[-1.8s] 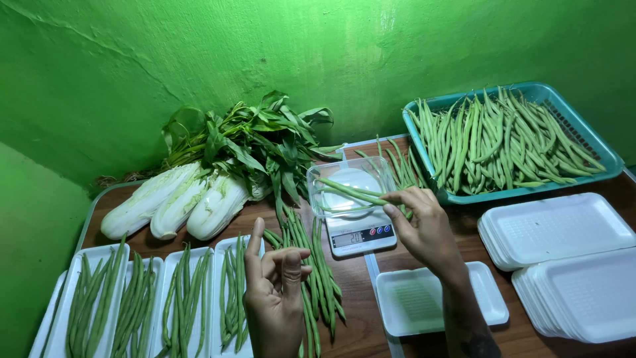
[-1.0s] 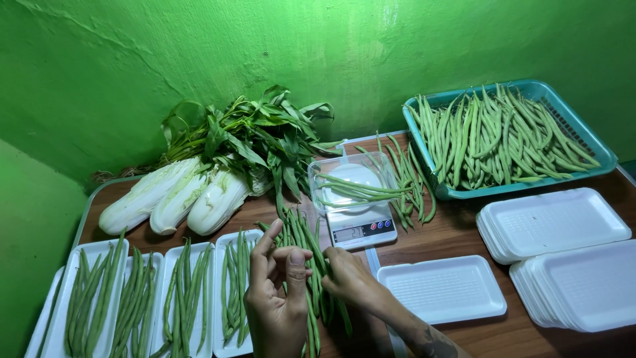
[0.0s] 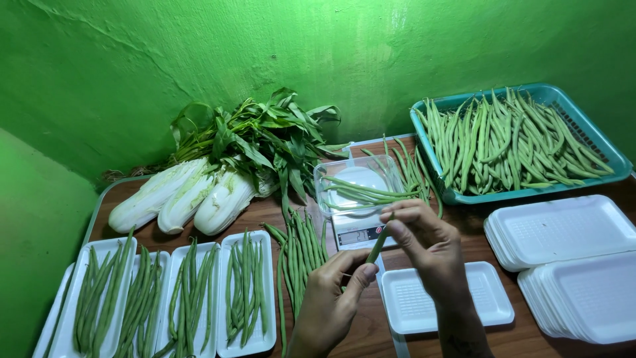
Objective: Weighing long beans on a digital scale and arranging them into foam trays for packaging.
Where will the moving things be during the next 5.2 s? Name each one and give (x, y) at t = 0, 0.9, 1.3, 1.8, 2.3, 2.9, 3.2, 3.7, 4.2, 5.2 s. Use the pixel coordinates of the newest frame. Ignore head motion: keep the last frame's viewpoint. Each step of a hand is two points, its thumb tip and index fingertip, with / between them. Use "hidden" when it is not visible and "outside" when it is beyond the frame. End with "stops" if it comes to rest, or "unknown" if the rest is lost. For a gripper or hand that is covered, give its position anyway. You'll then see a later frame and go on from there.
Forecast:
long green bean: (377, 249) (349, 210) (359, 206) (364, 206) (364, 206) (364, 206) (364, 206) (364, 206) (364, 206) hidden
long green bean: hidden hidden hidden (332, 284) (348, 275) (381, 252) (386, 232) (375, 255) (369, 289) hidden
left hand: (374, 267)/(381, 256) (304, 252)/(284, 220) (299, 252)/(287, 224) (304, 252)/(294, 225) (318, 250)/(317, 232) (367, 269)/(374, 264) (329, 257)/(330, 250) (341, 280)/(334, 270) (374, 288)/(363, 282) (264, 262)/(243, 236)
right hand: (390, 228)/(383, 219) (397, 221)/(395, 208) (380, 198)/(383, 181) (322, 267)/(323, 251) (344, 278)/(345, 254) (400, 245)/(393, 231) (445, 232)/(450, 219) (422, 244)/(415, 229) (354, 319)/(360, 318) (334, 249)/(329, 238)

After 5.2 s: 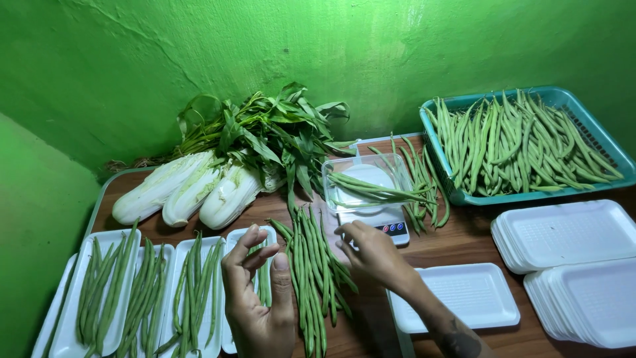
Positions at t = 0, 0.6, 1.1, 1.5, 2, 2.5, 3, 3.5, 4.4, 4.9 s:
white foam tray: (454, 297) (454, 297) (454, 297) (454, 297) (454, 297) (454, 297) (454, 297) (454, 297) (450, 298) (441, 292)
long green bean: hidden (338, 262) (347, 265) (364, 292) (411, 264) (391, 267) (375, 191) hidden hidden hidden
left hand: (278, 259)/(256, 232) (292, 256)/(282, 231) (334, 256)/(336, 251) (360, 268)/(359, 261) (384, 292)/(386, 289) (355, 286)/(354, 276) (323, 267)/(306, 234) (322, 268)/(311, 239) (463, 328)/(449, 295) unknown
right hand: (340, 247)/(336, 236) (346, 264)/(342, 252) (382, 303)/(366, 296) (392, 275)/(371, 249) (449, 231)/(438, 216) (449, 245)/(431, 234) (401, 205)/(401, 180) (341, 284)/(335, 278) (381, 233)/(374, 226) (338, 265)/(336, 256)

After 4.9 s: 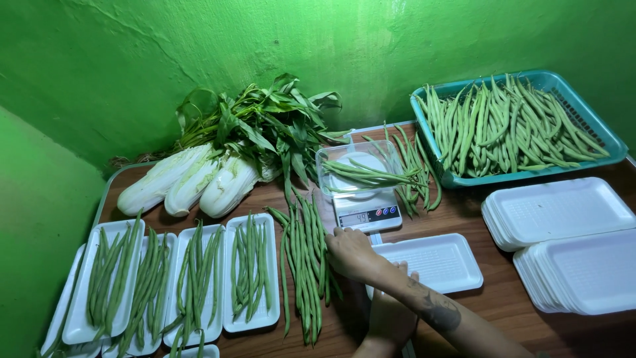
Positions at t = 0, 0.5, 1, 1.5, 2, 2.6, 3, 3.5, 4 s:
white foam tray: (432, 275) (422, 269) (419, 272) (420, 270) (423, 270) (422, 270) (422, 270) (416, 269) (416, 268)
long green bean: hidden (286, 226) (374, 154) (378, 160) (378, 160) (378, 160) (378, 160) hidden hidden
right hand: (334, 253)/(331, 245) (293, 236)/(287, 231) (411, 161)/(417, 141) (421, 233)/(415, 228) (420, 233)/(413, 229) (420, 235)/(412, 231) (396, 188)/(390, 183) (351, 198)/(356, 164) (349, 197)/(351, 179)

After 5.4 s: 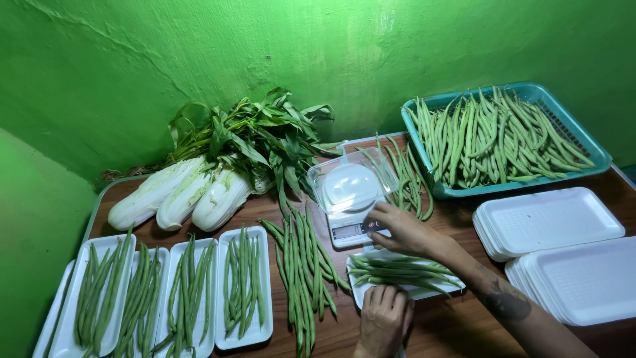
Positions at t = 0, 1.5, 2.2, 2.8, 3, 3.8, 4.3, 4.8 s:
white foam tray: (405, 275) (399, 271) (393, 268) stops
bunch of long beans: (402, 271) (399, 266) (396, 265) (397, 267) (394, 264) (396, 262) stops
left hand: (411, 298)/(404, 297) (410, 272)/(390, 246) (404, 272)/(385, 245) (406, 275)/(393, 244) (402, 275)/(395, 261) (408, 271)/(397, 241) stops
right hand: (370, 237)/(365, 228) (438, 241)/(434, 235) (420, 250)/(418, 238) (416, 251)/(415, 242) (411, 255)/(403, 245) (415, 277)/(404, 256) (443, 246)/(437, 240) (417, 273)/(415, 265)

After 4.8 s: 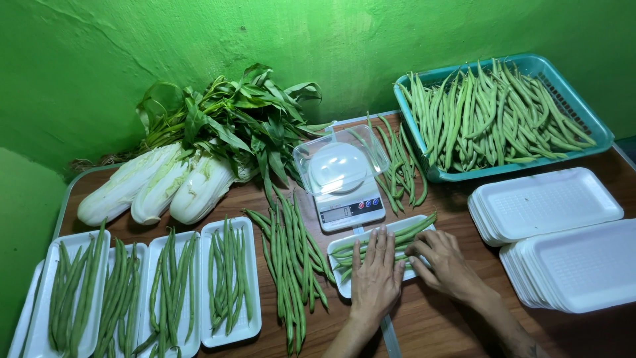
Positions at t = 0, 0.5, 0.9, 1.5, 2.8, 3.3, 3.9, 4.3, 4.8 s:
white foam tray: (386, 257) (385, 256) (384, 257) (384, 257) (154, 270) (136, 295) (132, 286) stops
bunch of long beans: (392, 249) (393, 249) (390, 250) (387, 252) (154, 256) (138, 278) (132, 283) stops
left hand: (405, 262)/(392, 230) (403, 261)/(392, 230) (401, 261)/(392, 230) (406, 260)/(391, 229) (198, 262)/(127, 252) (177, 281)/(109, 279) (86, 280)/(51, 277) (59, 307)/(46, 286) (52, 300)/(38, 288)
right hand: (410, 261)/(408, 252) (417, 239)/(418, 235) (407, 275)/(396, 245) (414, 250)/(406, 230) (392, 230)/(382, 219) (389, 230)/(380, 221) (388, 231)/(377, 222) stops

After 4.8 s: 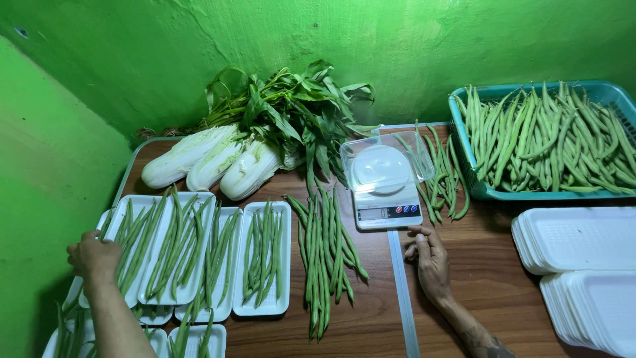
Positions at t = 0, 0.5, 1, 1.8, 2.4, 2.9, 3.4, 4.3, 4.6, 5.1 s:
white foam tray: (584, 239) (584, 239) (611, 238) (507, 272) (429, 298) (423, 296) (426, 306) (428, 337) (404, 342) (415, 325)
foam tray of long beans: (127, 249) (140, 239) stops
left hand: (109, 246)/(99, 234) (262, 193)/(256, 178) (344, 207)/(343, 188) (336, 214)/(333, 194) (423, 273)/(408, 232) (452, 312)/(428, 248) (424, 270)/(416, 243) (384, 228)/(396, 216) (347, 227)/(323, 204) (332, 224)/(318, 210)
right hand: (420, 236)/(410, 229) (438, 234)/(442, 219) (527, 245)/(547, 249) unknown

